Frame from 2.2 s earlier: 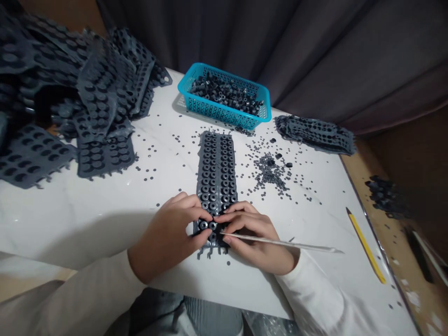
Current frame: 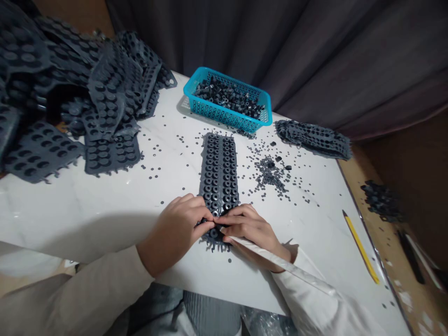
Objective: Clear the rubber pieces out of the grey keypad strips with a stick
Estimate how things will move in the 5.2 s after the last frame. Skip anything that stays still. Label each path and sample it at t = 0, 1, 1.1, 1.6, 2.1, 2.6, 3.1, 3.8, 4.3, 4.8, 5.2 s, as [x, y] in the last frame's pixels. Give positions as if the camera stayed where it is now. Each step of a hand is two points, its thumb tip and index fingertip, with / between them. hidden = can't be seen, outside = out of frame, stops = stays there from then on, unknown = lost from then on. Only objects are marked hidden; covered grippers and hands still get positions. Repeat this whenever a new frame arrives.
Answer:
thin white stick: [281, 263] [273, 271] [288, 254] [285, 211] [282, 219] [278, 222] [267, 243] [280, 224] [278, 232] [276, 239] [278, 233]
left hand: [211, 221]/[210, 223] [211, 222]/[210, 224] [211, 225]/[212, 224] [203, 207]/[208, 208] [213, 203]/[215, 202] [218, 198]/[213, 203] stops
right hand: [224, 238]/[221, 235] [227, 234]/[221, 233] [238, 223]/[237, 222] [236, 198]/[237, 199] [233, 206]/[233, 207] [231, 209]/[231, 207] [228, 213]/[224, 213] [233, 206]/[233, 204] [230, 211]/[228, 211] stops

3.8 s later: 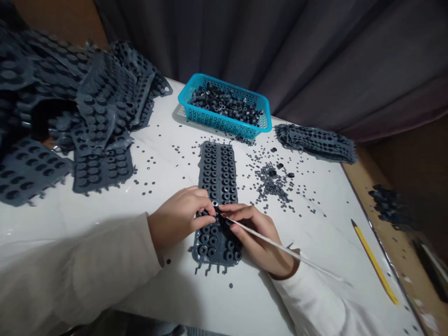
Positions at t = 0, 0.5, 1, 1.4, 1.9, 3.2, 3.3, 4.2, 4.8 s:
thin white stick: [286, 249] [283, 259] [281, 267] [283, 259] [283, 264] [277, 207] [278, 213] [278, 223] [277, 252]
left hand: [213, 215]/[212, 219] [212, 215]/[210, 220] [212, 216]/[211, 220] [212, 215]/[210, 219] [212, 217]/[211, 220] [209, 209]/[215, 206] [210, 211]/[214, 209] stops
right hand: [233, 226]/[232, 224] [229, 232]/[227, 231] [227, 235]/[225, 235] [228, 234]/[226, 232] [228, 233]/[225, 237] [231, 206]/[232, 207] [230, 211]/[231, 214] [227, 217]/[227, 217] [224, 227]/[222, 225]

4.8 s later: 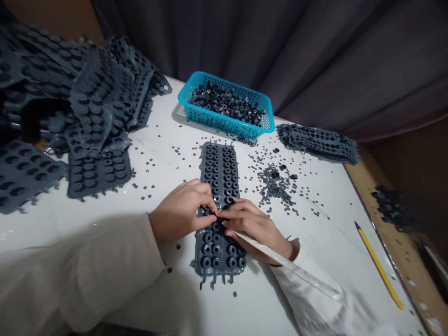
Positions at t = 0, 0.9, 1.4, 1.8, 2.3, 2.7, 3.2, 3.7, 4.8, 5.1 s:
thin white stick: [283, 261] [285, 238] [283, 246] [284, 256] [278, 277] [291, 241] [289, 238] [281, 241] [279, 236] [280, 235]
left hand: [213, 215]/[215, 215] [215, 216]/[216, 215] [215, 214]/[217, 215] [215, 214]/[216, 215] [214, 214]/[214, 215] [215, 217]/[216, 213] [210, 206]/[214, 205] [214, 206]/[217, 205] [214, 206]/[216, 208] [214, 206]/[215, 209]
right hand: [227, 233]/[225, 232] [230, 226]/[231, 225] [229, 229]/[228, 227] [228, 231]/[227, 230] [227, 228]/[224, 233] [239, 214]/[239, 215] [237, 215]/[237, 215] [230, 221]/[229, 218] stops

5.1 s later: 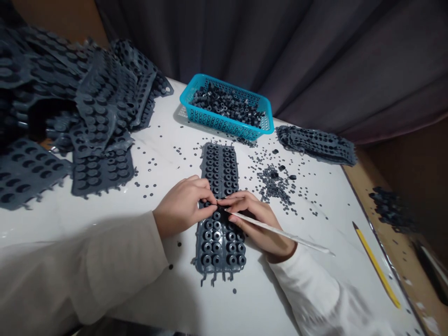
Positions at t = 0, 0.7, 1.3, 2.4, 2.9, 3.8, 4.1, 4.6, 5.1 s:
grey rubber keypad strip: [221, 205] [221, 205] [222, 204] [221, 205] [221, 205] [221, 213] stops
thin white stick: [279, 232] [280, 236] [280, 215] [277, 215] [277, 222] [286, 227] [287, 232] stops
left hand: [215, 205]/[215, 207] [215, 204]/[216, 208] [213, 200]/[217, 197] [215, 198]/[216, 199] [217, 197]/[218, 201] [219, 204]/[220, 208] stops
right hand: [231, 217]/[231, 217] [230, 218]/[227, 219] [233, 203]/[233, 203] [230, 206]/[230, 206] [231, 207]/[231, 207] [237, 213]/[237, 213] stops

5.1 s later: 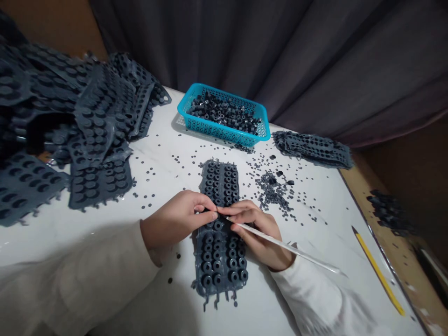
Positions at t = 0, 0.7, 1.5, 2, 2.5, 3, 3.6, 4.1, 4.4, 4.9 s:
thin white stick: [286, 246] [284, 250] [288, 242] [287, 253] [289, 228] [280, 227] [278, 228] [277, 243] [275, 248] [273, 253]
left hand: [218, 213]/[218, 218] [218, 213]/[217, 218] [218, 214]/[217, 218] [215, 219]/[217, 219] [209, 223]/[214, 210] [213, 209]/[217, 206] stops
right hand: [233, 226]/[233, 225] [235, 225]/[233, 225] [235, 224]/[235, 225] [235, 226]/[233, 226] [242, 207]/[242, 207] [231, 215]/[230, 214] [230, 215]/[229, 215] [227, 222]/[224, 220] [227, 222]/[220, 219] [226, 222]/[219, 220]

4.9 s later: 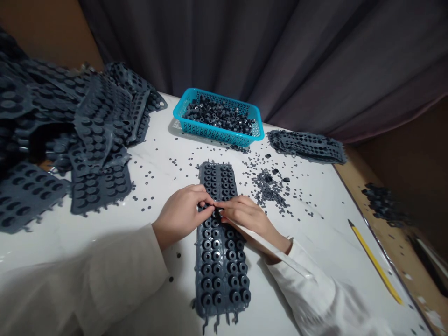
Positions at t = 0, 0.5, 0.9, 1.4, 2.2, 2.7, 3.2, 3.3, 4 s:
thin white stick: [270, 247] [274, 237] [275, 215] [276, 201] [270, 207] [273, 204] [269, 211] [269, 213] [273, 212]
left hand: [211, 206]/[215, 208] [211, 206]/[215, 208] [212, 208]/[215, 205] [208, 200]/[211, 196] [207, 200]/[208, 197] [212, 200]/[214, 196] [214, 198]/[212, 200] [213, 197]/[212, 201] [200, 181]/[201, 173]
right hand: [224, 220]/[217, 219] [230, 212]/[224, 210] [233, 202]/[234, 202] [233, 192]/[235, 193] [228, 197]/[229, 199] [228, 201]/[230, 203] [226, 205]/[228, 206] [226, 205]/[228, 206] [234, 193]/[234, 196]

